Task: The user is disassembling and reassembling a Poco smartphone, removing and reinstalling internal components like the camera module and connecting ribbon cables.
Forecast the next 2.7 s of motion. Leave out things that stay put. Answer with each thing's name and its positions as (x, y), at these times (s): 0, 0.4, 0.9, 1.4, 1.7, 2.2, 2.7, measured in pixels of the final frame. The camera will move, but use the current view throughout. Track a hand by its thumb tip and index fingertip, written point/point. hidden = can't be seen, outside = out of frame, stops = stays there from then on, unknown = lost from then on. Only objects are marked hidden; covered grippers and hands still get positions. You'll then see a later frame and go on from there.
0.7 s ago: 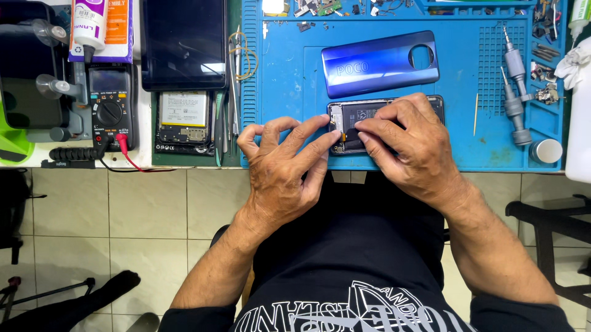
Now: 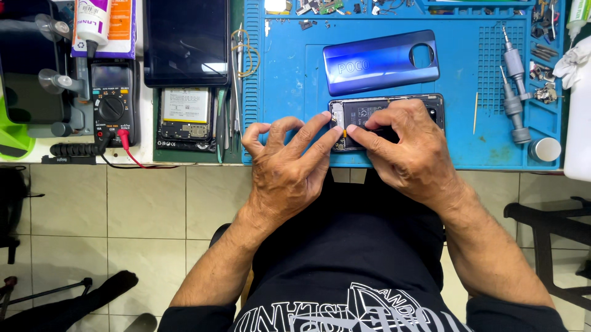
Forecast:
left hand: (322, 142)/(339, 129) (321, 142)/(339, 128) (324, 142)/(343, 129) (323, 143)/(341, 132) (319, 140)/(341, 133) (329, 134)/(336, 142) (301, 129)/(337, 127)

